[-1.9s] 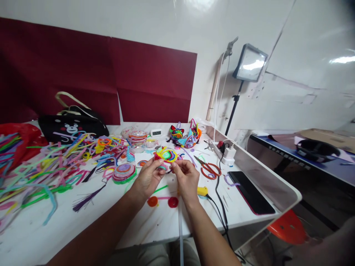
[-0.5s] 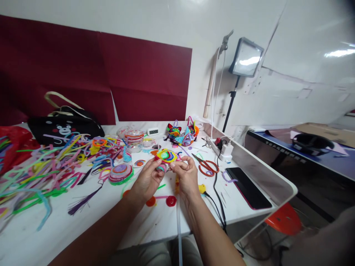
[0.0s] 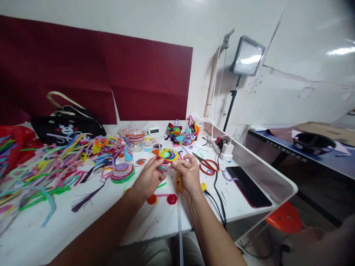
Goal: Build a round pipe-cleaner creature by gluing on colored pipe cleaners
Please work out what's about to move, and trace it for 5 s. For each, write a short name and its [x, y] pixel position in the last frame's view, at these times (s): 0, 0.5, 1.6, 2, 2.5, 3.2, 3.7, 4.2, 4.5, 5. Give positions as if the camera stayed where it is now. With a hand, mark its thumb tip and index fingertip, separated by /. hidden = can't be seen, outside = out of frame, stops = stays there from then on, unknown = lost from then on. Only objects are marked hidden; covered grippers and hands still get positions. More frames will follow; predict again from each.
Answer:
round multicolored pipe-cleaner creature: [167, 157] [168, 158] [168, 156] [169, 156] [166, 156] [164, 156] [164, 156] [162, 153] [163, 153] [160, 152]
right hand: [174, 162]/[186, 159] [175, 162]/[186, 158] [174, 162]/[186, 158] [174, 162]/[186, 158] [171, 162]/[184, 159] [169, 163]/[181, 160] [168, 163]/[180, 158] [193, 182]/[185, 176] [192, 185]/[185, 179] [189, 188]/[186, 181]

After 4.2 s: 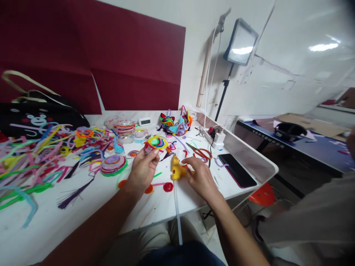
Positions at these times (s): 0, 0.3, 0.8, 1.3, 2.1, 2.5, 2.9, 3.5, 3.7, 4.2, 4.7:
round multicolored pipe-cleaner creature: [157, 143] [157, 143] [155, 142] [147, 141] [144, 140] [143, 139] [145, 139] [148, 140] stops
left hand: [160, 151]/[152, 151] [159, 150]/[151, 152] [157, 150]/[149, 151] [149, 148]/[143, 145] [144, 148]/[138, 146] [143, 148]/[138, 145] [145, 147]/[140, 145] [150, 147]/[144, 146] [151, 146]/[143, 149] stops
right hand: [189, 171]/[181, 165] [187, 174]/[180, 168] [184, 176]/[181, 170] [164, 133]/[163, 131] [155, 128]/[156, 124] [155, 128]/[155, 124] [159, 129]/[156, 126] [155, 148]/[160, 145] [155, 146]/[160, 146] [155, 148]/[161, 148] [184, 176]/[179, 170]

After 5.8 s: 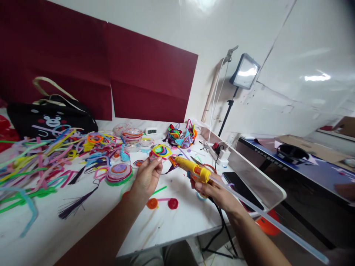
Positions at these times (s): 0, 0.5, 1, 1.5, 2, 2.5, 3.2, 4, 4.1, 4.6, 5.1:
yellow hot glue gun: [193, 169] [192, 169] [190, 171] [189, 170] [188, 171] [187, 171] [189, 172] [192, 172] [192, 175] [187, 182] [182, 186]
right hand: [196, 184]/[195, 183] [196, 184]/[190, 182] [194, 187]/[189, 184] [194, 185]/[189, 184] [193, 185]/[188, 185] [192, 185]/[189, 185] [194, 185]/[189, 185] [194, 187]/[191, 181] [194, 190]/[192, 179] [195, 192]/[190, 182] [187, 186]/[182, 177]

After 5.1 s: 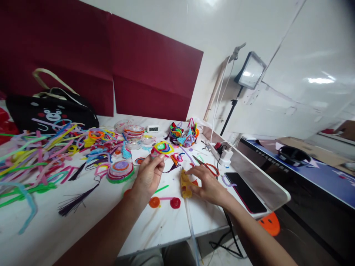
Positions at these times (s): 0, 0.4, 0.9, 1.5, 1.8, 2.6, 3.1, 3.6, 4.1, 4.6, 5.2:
round multicolored pipe-cleaner creature: [163, 149] [165, 150] [165, 150] [166, 151] [166, 151] [167, 153] [167, 154] [170, 156] [170, 161] [173, 160] [175, 162]
left hand: [164, 155]/[158, 156] [168, 156]/[159, 159] [168, 157]/[160, 156] [169, 157]/[162, 155] [169, 158]/[162, 157] [172, 159]/[163, 155] [172, 160]/[162, 155] [162, 153]/[162, 155] [154, 149]/[164, 149] [157, 149]/[165, 153] [161, 151]/[164, 156]
right hand: [190, 185]/[185, 176] [168, 161]/[176, 159] [169, 159]/[177, 158] [171, 157]/[179, 156] [171, 157]/[181, 154] [175, 161]/[186, 154] [176, 161]/[187, 155] [181, 161]/[189, 154] [184, 164]/[187, 154] [186, 163]/[188, 152] [189, 167]/[191, 154]

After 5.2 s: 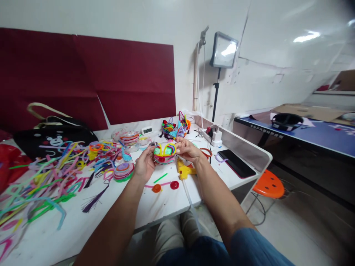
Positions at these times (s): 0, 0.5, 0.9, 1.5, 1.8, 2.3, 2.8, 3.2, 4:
left hand: [150, 147]/[155, 150] [158, 149]/[159, 145] [168, 156]/[160, 144] [166, 158]/[158, 146] [167, 157]/[160, 146] [155, 148]/[159, 149] [160, 152]/[159, 155] [161, 155]/[159, 157] [161, 157]/[157, 156]

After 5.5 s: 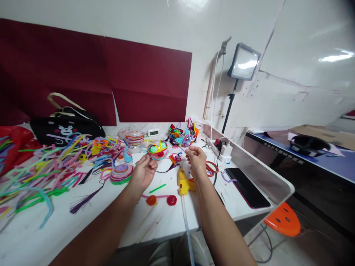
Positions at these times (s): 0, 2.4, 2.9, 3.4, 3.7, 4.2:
round multicolored pipe-cleaner creature: [158, 149] [159, 152] [161, 152] [163, 156] [165, 157] [167, 156]
left hand: [151, 156]/[146, 157] [152, 158]/[148, 159] [154, 158]/[150, 158] [154, 159]/[150, 160] [156, 160]/[152, 160] [157, 160]/[155, 160]

